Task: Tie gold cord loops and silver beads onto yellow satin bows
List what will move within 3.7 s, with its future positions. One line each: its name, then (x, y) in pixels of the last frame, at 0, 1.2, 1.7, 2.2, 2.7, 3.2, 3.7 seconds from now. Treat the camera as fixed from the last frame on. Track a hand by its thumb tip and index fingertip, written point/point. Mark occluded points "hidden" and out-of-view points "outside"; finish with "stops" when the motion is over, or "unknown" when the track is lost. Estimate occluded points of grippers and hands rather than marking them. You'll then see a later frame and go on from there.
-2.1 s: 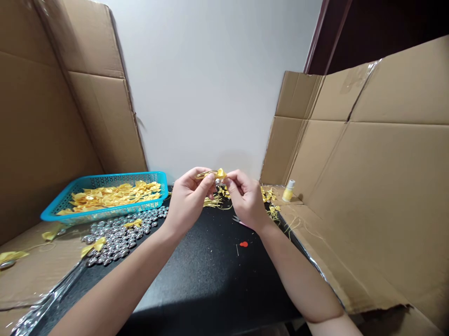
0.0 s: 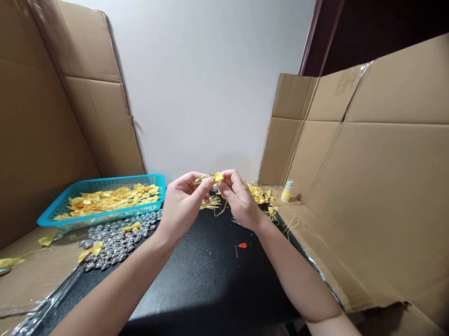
thin gold cord: (204, 179) hidden (258, 175) (268, 181) (221, 212) (221, 206) (221, 208)
left hand: (215, 180)/(213, 184) (217, 182)/(216, 186) (215, 181)/(211, 185) (217, 182)/(214, 186) (222, 186)/(218, 183) (214, 182)/(215, 178) (212, 181)/(209, 179)
right hand: (220, 183)/(219, 185) (220, 183)/(217, 186) (327, 160)/(323, 159) (328, 162)/(323, 150) (219, 188)/(209, 189) (226, 185)/(224, 181) (227, 190)/(230, 187)

